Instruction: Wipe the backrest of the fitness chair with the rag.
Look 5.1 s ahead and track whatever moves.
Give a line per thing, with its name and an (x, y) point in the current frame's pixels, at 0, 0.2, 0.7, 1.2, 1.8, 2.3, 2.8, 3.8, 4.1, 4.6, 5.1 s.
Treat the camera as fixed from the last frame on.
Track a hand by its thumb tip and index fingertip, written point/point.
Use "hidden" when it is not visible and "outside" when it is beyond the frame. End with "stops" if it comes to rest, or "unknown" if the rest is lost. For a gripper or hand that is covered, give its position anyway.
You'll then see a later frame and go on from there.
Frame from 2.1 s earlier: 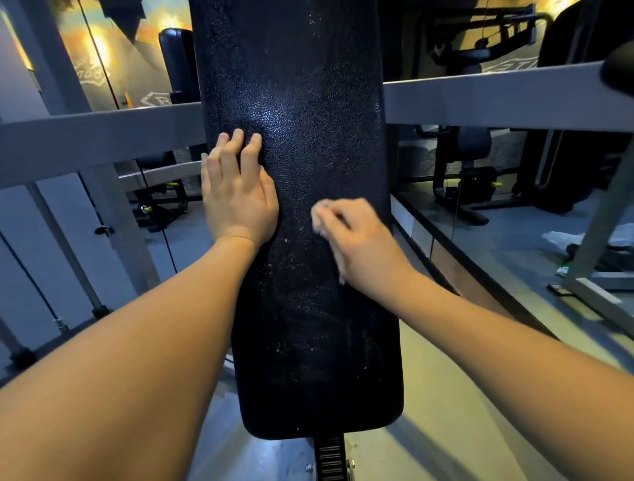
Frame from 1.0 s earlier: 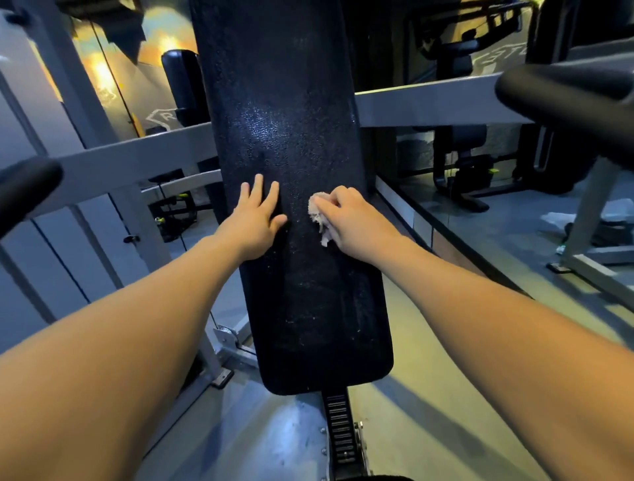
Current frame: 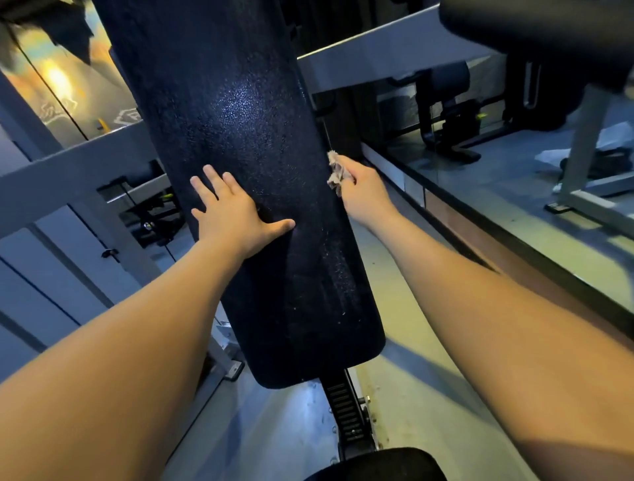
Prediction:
small beige rag: (337, 173) (347, 200) (341, 187) (358, 229) (326, 164) (309, 167) (287, 171) (253, 243) (259, 200) (242, 246) (234, 248)
left hand: (298, 224)/(223, 173) (301, 223)/(224, 172) (299, 224)/(223, 173) (298, 224)/(223, 173) (296, 225)/(221, 173) (292, 225)/(221, 173) (281, 232)/(222, 173) (247, 300)/(196, 228) (247, 302)/(197, 229) (242, 300)/(190, 229) (241, 298)/(189, 229)
right hand: (348, 176)/(336, 159) (351, 205)/(332, 192) (341, 202)/(326, 186) (359, 234)/(340, 220) (338, 183)/(323, 154) (329, 192)/(310, 172) (312, 194)/(289, 171) (280, 265)/(256, 251) (280, 227)/(259, 203) (268, 256)/(240, 244) (261, 248)/(238, 249)

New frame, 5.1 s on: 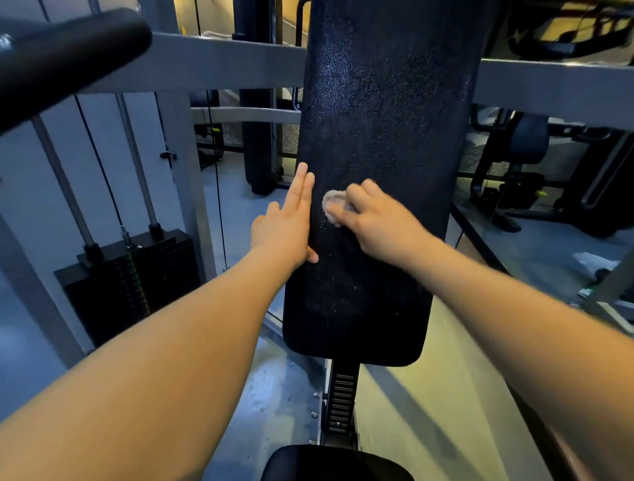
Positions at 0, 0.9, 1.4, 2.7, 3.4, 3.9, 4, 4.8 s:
small beige rag: (334, 205) (320, 234) (335, 174) (304, 128) (318, 189) (338, 199) (375, 149) (340, 278)
left hand: (313, 255)/(304, 168) (310, 252)/(282, 248) (311, 252)/(291, 256) (311, 254)/(290, 253) (312, 253)/(289, 259) stops
right hand: (360, 217)/(337, 208) (347, 244)/(322, 231) (359, 183)/(336, 173) (323, 163)/(302, 128) (344, 202)/(322, 188) (365, 213)/(341, 198) (393, 178)/(373, 150) (359, 290)/(335, 275)

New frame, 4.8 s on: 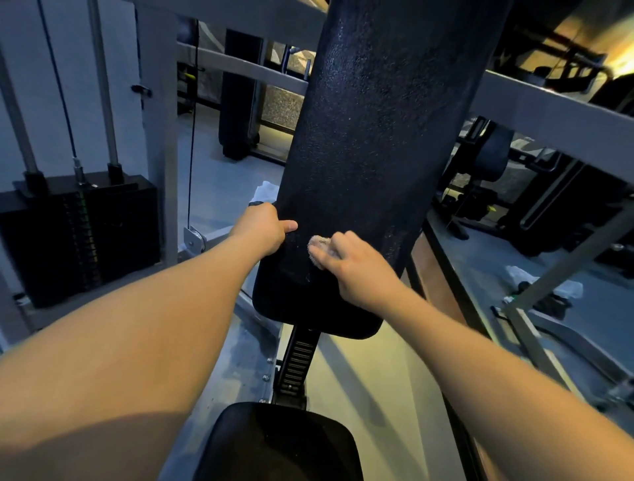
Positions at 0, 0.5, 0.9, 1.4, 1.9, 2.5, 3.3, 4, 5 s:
small beige rag: (320, 250) (321, 250) (313, 273) (312, 260) (291, 265) (296, 219) (264, 278) (284, 252) (230, 192)
left hand: (295, 220)/(272, 225) (294, 221)/(272, 222) (289, 225)/(275, 224) (281, 237)/(266, 238) (268, 278)/(256, 277) (267, 277)/(258, 274) (211, 272)/(202, 289) (234, 278)/(234, 288) (208, 171)/(225, 181)
right hand: (337, 263)/(316, 246) (340, 263)/(321, 246) (325, 296)/(307, 270) (326, 283)/(308, 259) (306, 291)/(286, 267) (321, 237)/(302, 228) (286, 299)/(264, 291) (302, 270)/(282, 255) (318, 164)/(333, 124)

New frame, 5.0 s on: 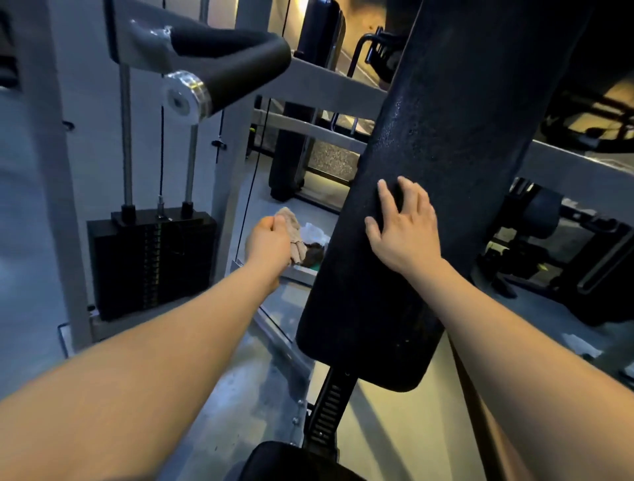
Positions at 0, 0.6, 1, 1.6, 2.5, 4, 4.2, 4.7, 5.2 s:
small beige rag: (291, 236) (363, 143) (367, 135) (380, 130) (358, 160) (322, 247) (335, 212) (336, 227) (325, 254)
left hand: (276, 217)/(288, 226) (363, 138)/(374, 154) (370, 135)/(378, 149) (384, 132)/(378, 124) (357, 164)/(363, 178) (320, 246)/(320, 266) (335, 207)/(344, 220) (339, 228)/(335, 218) (326, 261)/(325, 254)

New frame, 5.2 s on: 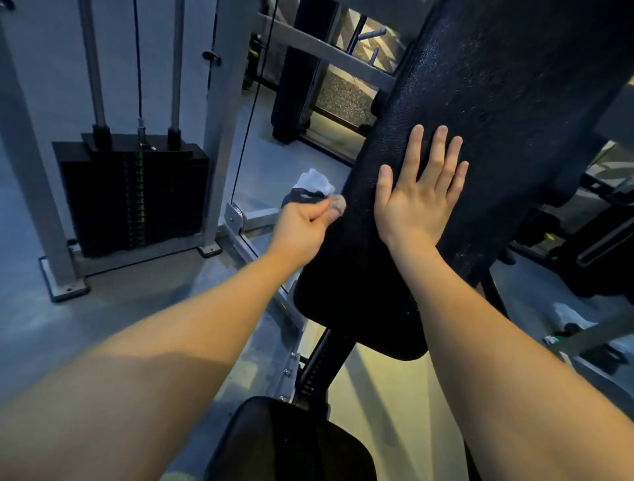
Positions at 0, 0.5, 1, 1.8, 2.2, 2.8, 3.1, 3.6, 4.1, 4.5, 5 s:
small beige rag: (336, 205) (333, 196) (324, 212) (346, 178) (320, 219) (315, 233) (324, 229) (321, 227) (326, 221) (326, 220) (310, 260)
left hand: (337, 214)/(335, 205) (329, 205)/(338, 209) (321, 216)/(330, 215) (342, 185)/(349, 183) (316, 224)/(316, 240) (315, 241)/(319, 243) (323, 231)/(325, 223) (334, 222)/(324, 228) (335, 222)/(329, 214) (339, 221)/(329, 211) (308, 266)/(311, 250)
right hand: (392, 168)/(430, 132) (382, 179)/(421, 146) (371, 188)/(418, 148) (362, 216)/(398, 182) stops

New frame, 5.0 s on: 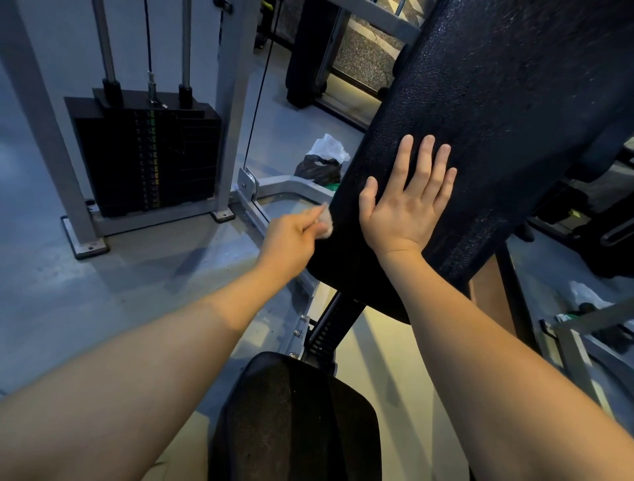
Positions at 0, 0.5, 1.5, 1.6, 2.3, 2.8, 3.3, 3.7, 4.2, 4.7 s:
small beige rag: (323, 222) (312, 246) (297, 262) (313, 217) (329, 216) (419, 217) (505, 117) (428, 127) (467, 72) (514, 35)
left hand: (320, 228)/(324, 212) (309, 249)/(320, 250) (295, 253)/(302, 251) (309, 210)/(321, 213) (339, 197)/(323, 200) (419, 203)/(434, 218) (371, 242)/(384, 138) (366, 238)/(384, 139) stops
right hand: (378, 177)/(418, 140) (378, 178)/(419, 141) (378, 180)/(418, 143) (379, 180)/(418, 144) (381, 183)/(416, 141) (416, 226)/(427, 196) (502, 150)/(513, 123) (437, 144)/(446, 136) (477, 92)/(473, 83) (514, 47)/(516, 60)

